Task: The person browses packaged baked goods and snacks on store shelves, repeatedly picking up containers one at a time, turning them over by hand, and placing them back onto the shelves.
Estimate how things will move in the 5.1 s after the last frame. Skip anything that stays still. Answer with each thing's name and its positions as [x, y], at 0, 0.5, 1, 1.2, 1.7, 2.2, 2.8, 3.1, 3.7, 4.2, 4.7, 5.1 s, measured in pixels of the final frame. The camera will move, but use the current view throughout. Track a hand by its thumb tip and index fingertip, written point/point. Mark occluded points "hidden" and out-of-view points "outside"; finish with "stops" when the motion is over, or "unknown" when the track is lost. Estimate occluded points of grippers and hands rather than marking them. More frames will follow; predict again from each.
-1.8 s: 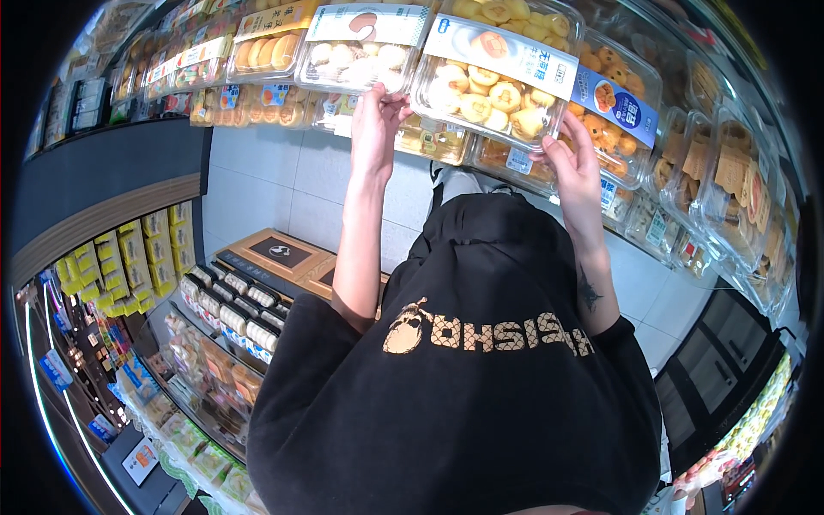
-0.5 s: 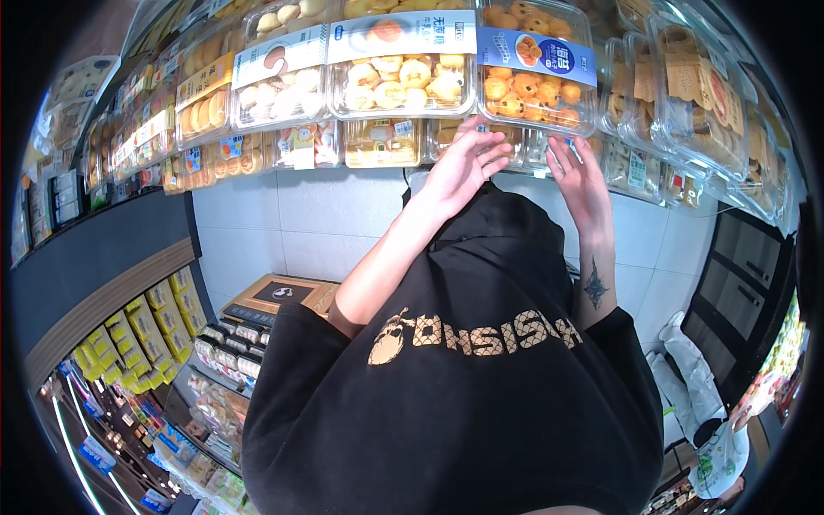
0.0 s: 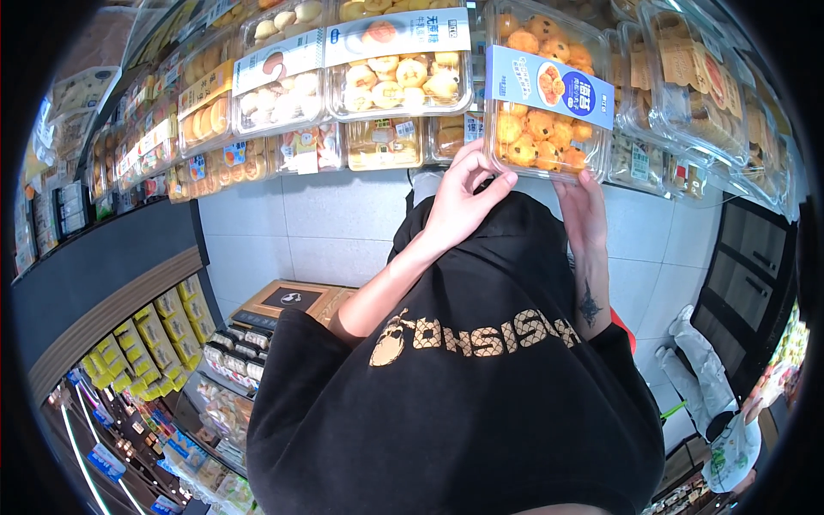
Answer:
clear box of seaweed pastry balls with blue label: [548, 93] [488, 118] [448, 181] [456, 175] [538, 187] [534, 135] [533, 90] [531, 63] [525, 56] stops
yellow tray of cake rolls: [385, 142] [385, 142] [385, 142] [385, 142] [385, 142] [385, 142] [385, 142] [385, 142] [385, 142] [385, 142] [377, 158] [364, 232]
left hand: [510, 179]/[502, 175] [433, 145]/[443, 128] [461, 190]/[527, 257] [464, 184]/[526, 257] [489, 172]/[493, 164] [487, 149]/[479, 142] [481, 165]/[498, 144] [487, 140]/[499, 116] [401, 190]/[405, 187] [367, 163]/[376, 168] [366, 182]/[378, 187] [363, 215]/[383, 220]
right hand: [585, 170]/[575, 155] [580, 229]/[573, 220] [567, 154]/[557, 80] [551, 132]/[549, 92] [581, 186]/[563, 183] [594, 159]/[565, 148] [575, 157]/[551, 158] [570, 121]/[551, 122] [459, 192]/[455, 194] [425, 155]/[427, 162] [423, 179]/[426, 178] [370, 263]/[379, 245]

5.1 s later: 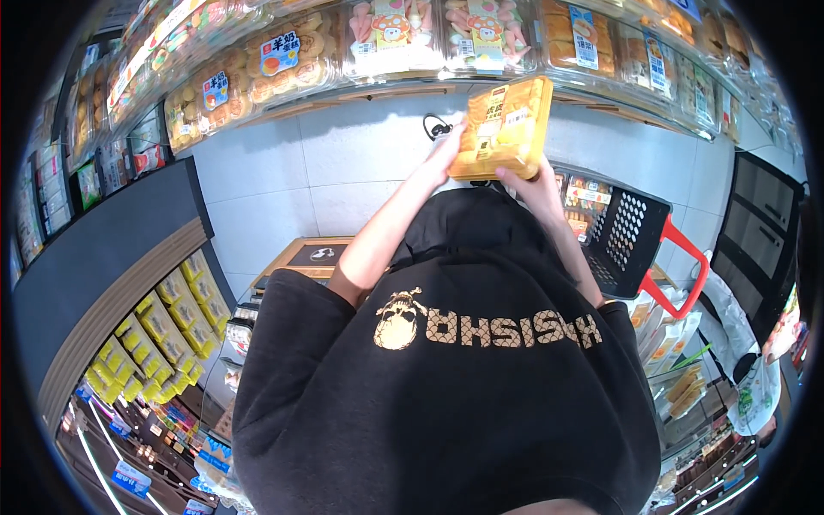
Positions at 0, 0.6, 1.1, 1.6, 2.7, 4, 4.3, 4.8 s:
yellow tray of cake rolls: [502, 129] [486, 207] [480, 143] [482, 55] [489, 36] stops
left hand: [466, 123]/[482, 132] [520, 196]/[556, 263] [465, 145]/[503, 154] [455, 62]/[441, 63] [419, 153]/[416, 155] [341, 144]/[347, 145] [279, 103]/[294, 107] [274, 104]/[282, 102]
right hand: [506, 168]/[510, 149] [564, 193]/[585, 150] [543, 215]/[550, 149] [517, 88]/[512, 86] [514, 136]/[514, 140] [451, 160]/[458, 161] [355, 87]/[365, 89] [342, 74]/[349, 75]

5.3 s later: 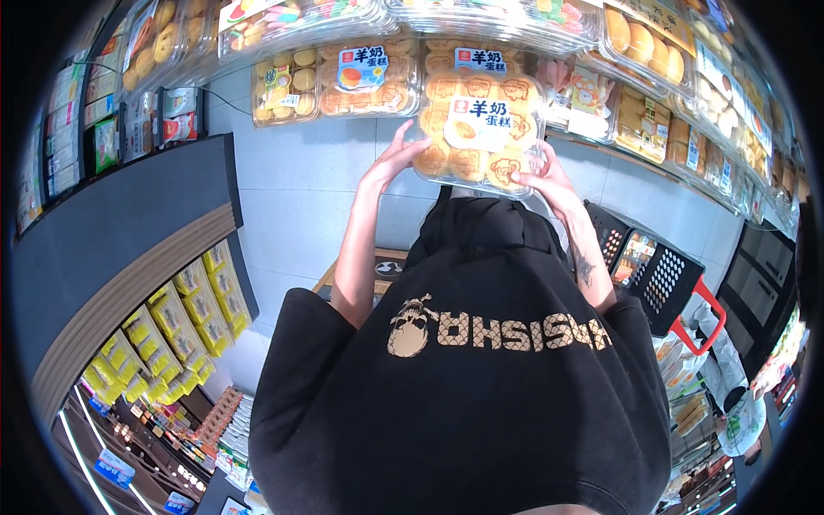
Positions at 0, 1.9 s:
right hand: [515, 176]/[524, 141] [503, 205]/[504, 151]

